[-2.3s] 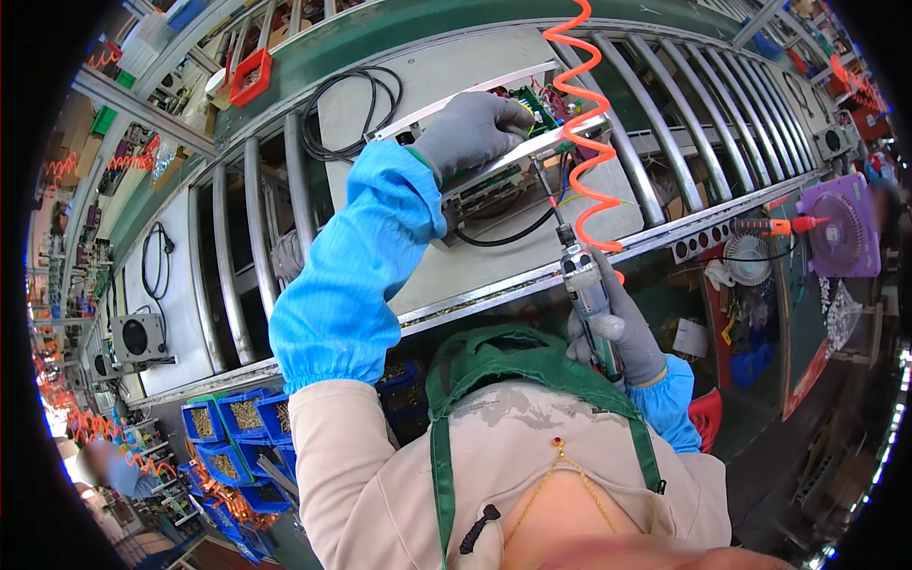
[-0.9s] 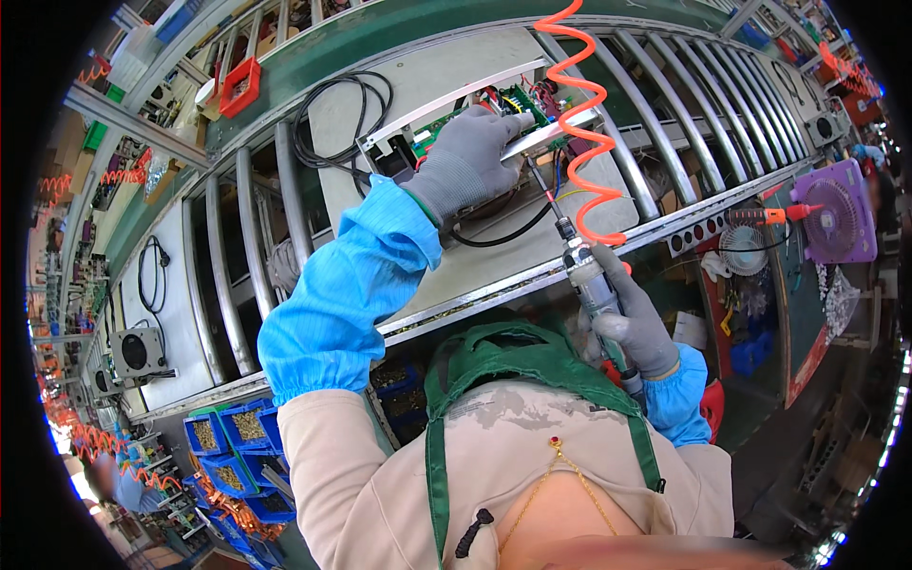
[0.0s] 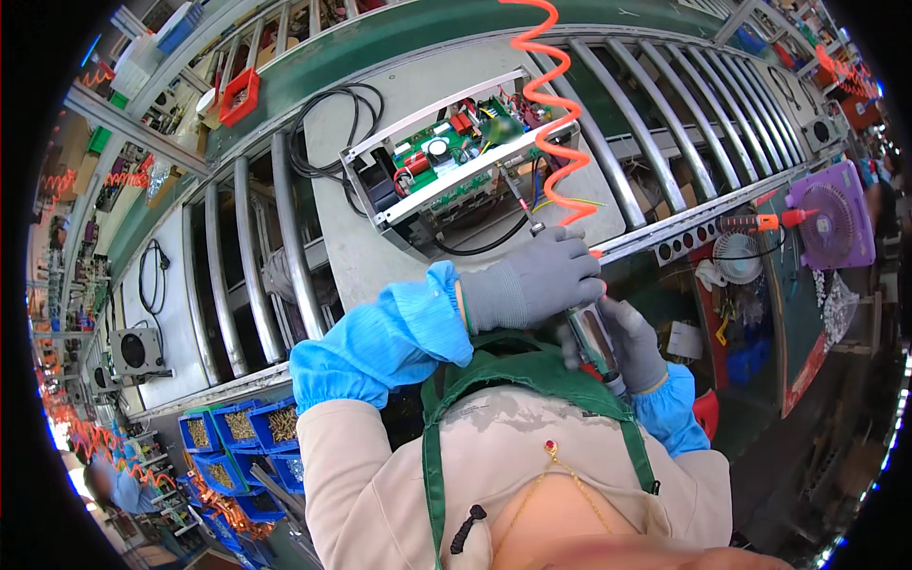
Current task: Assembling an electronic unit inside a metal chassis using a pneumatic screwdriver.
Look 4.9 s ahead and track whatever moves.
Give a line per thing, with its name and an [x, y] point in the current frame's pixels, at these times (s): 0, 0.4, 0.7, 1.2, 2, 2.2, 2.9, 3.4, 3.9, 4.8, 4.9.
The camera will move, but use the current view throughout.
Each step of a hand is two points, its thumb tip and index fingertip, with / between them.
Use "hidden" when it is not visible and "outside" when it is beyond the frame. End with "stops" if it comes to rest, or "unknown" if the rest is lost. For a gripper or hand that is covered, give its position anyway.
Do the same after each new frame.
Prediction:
silver pneumatic screwdriver: [577, 302] [584, 303] [566, 285] [557, 290] [557, 289] [566, 286] [579, 279] [564, 284] [556, 287] stops
left hand: [570, 301]/[598, 289] [565, 307]/[605, 285] [478, 178]/[476, 144] [478, 182]/[465, 165] [426, 104]/[436, 80] [389, 205]/[384, 175] [317, 460]/[311, 460] [351, 249]/[360, 231] [474, 149]/[476, 146] [462, 151]/[472, 128] [467, 152]/[474, 131]
right hand: [616, 303]/[572, 317] [616, 331]/[574, 328] [608, 331]/[560, 302] [573, 321]/[555, 262] [577, 320]/[558, 262] [584, 314]/[560, 279] [605, 294]/[572, 284] [585, 312]/[561, 261] [578, 318]/[555, 267] [569, 324]/[549, 267] [569, 322]/[547, 268]

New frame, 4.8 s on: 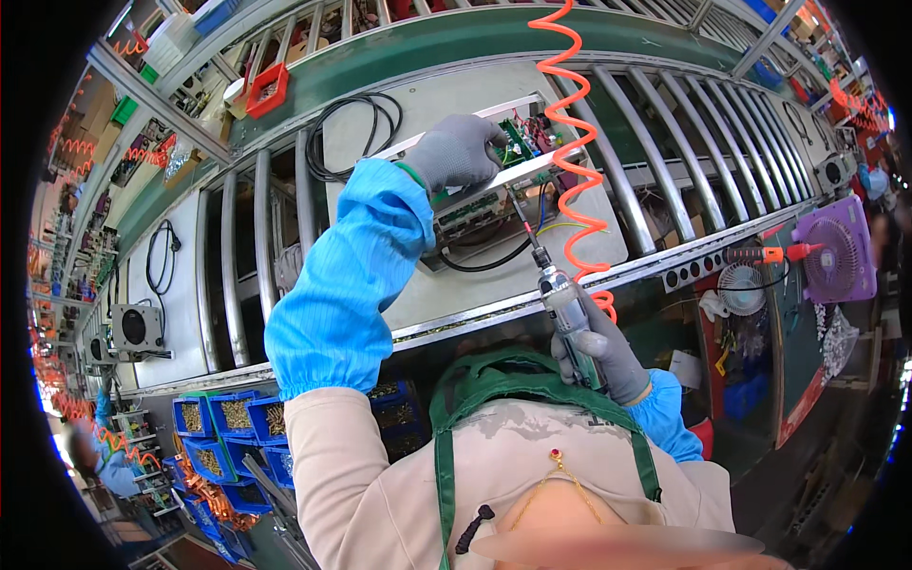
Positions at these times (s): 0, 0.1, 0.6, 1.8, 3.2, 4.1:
silver pneumatic screwdriver: [564, 308] [565, 309] [564, 312] [570, 311] [708, 298] [574, 69]
left hand: [488, 167]/[498, 145] [492, 168]/[500, 148] [493, 194]/[501, 164] [501, 190]/[507, 164] [669, 338]/[657, 291] [445, 197]/[440, 159]
right hand: [579, 338]/[562, 284] [579, 336]/[560, 285] [579, 338]/[562, 288] [575, 364]/[576, 278] [681, 336]/[692, 254] [592, 86]/[580, 33]

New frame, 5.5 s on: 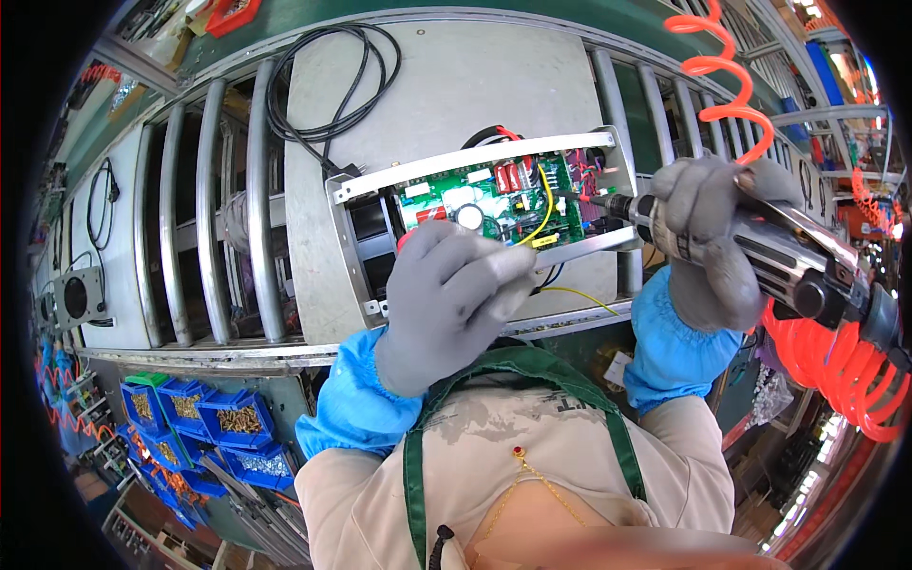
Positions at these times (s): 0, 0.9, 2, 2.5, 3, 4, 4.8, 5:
silver pneumatic screwdriver: [741, 245] [731, 446] [659, 406] [616, 424] [534, 407] [662, 361] [527, 414] [531, 414]
left hand: [520, 290]/[527, 258] [526, 332]/[549, 313] [289, 390]/[284, 388] [399, 419]/[360, 401] [482, 392]/[486, 383] [243, 389]/[243, 395] [420, 342]/[428, 323] [395, 340]/[399, 314]
right hand: [708, 273]/[756, 169] [735, 457]/[803, 413] [650, 411]/[658, 357] [609, 431]/[617, 379] [590, 461]/[588, 400] [653, 399]/[672, 352] [540, 458]/[519, 373] [539, 459]/[523, 376]

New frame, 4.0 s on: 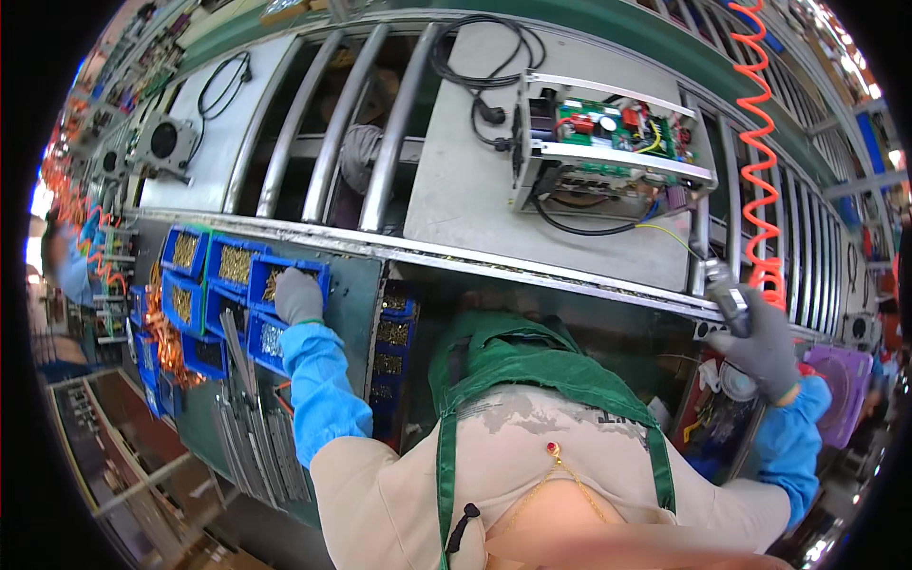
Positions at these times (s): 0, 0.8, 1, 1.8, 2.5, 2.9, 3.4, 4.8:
silver pneumatic screwdriver: [728, 299] [608, 328] [612, 330] [604, 340] [601, 307] [588, 303] stops
small brass screw: hidden hidden [525, 212] [538, 208] [573, 165] [579, 166] hidden hidden
left hand: [304, 275]/[299, 283] [533, 227]/[542, 217] [515, 214]/[525, 196] [530, 208]/[536, 189] [544, 166]/[571, 132] [554, 158]/[570, 129] [558, 92]/[554, 90] [451, 149]/[462, 146]
right hand: [720, 338]/[736, 294] [615, 374]/[604, 294] [612, 377]/[608, 296] [612, 381]/[589, 310] [585, 342]/[615, 269] [581, 343]/[603, 272] [603, 335]/[593, 278] [604, 333]/[598, 277]

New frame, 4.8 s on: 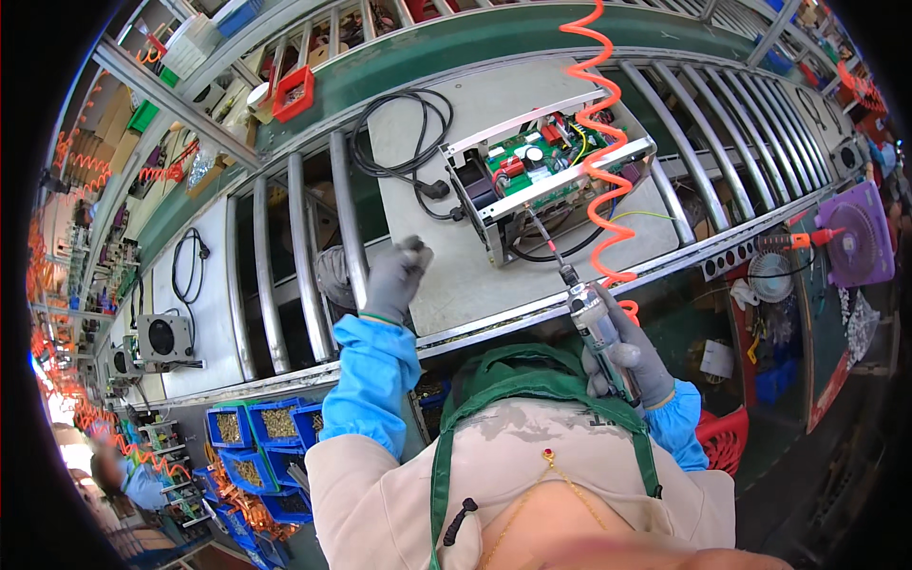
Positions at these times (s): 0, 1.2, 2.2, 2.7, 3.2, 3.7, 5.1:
silver pneumatic screwdriver: [594, 322] [589, 326] [586, 324] [588, 320] [585, 325] [585, 324] [629, 264]
left hand: [413, 245]/[421, 236] [502, 190]/[507, 183] [498, 217]/[502, 197] [509, 192]/[516, 188] [519, 212]/[505, 197] [536, 160]/[516, 180] [584, 319]/[568, 279]
right hand: [616, 349]/[593, 292] [607, 359]/[587, 295] [601, 361]/[588, 292] [602, 360]/[590, 290] [598, 361]/[590, 292] [595, 358]/[587, 290] [590, 293]/[585, 263]

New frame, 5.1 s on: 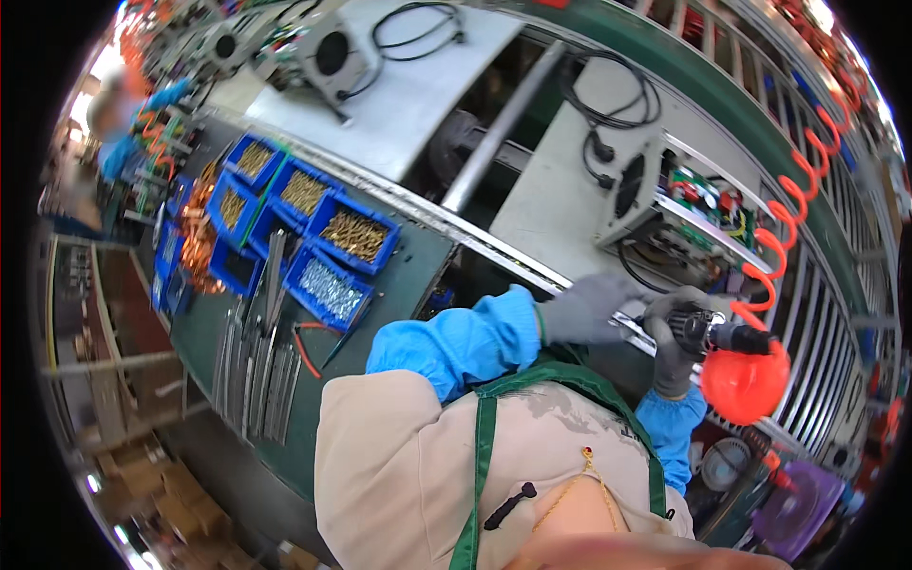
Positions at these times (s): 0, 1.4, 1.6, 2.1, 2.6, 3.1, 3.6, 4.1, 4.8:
silver pneumatic screwdriver: [691, 329] [869, 363] [868, 335] [859, 310] [852, 308] [852, 303] [843, 256] [865, 294] [830, 198]
metal chassis with green circuit board: [684, 211] [684, 211] [684, 211] [684, 211] [684, 211] [725, 242] [729, 241] [730, 244] [731, 236]
left hand: [624, 336]/[640, 298] [525, 230]/[523, 209] [727, 287]/[747, 244] [736, 286]/[765, 245] [719, 291]/[738, 248] [690, 256]/[677, 212] [694, 256]/[684, 213] [689, 137]/[697, 167] [723, 155]/[721, 189]

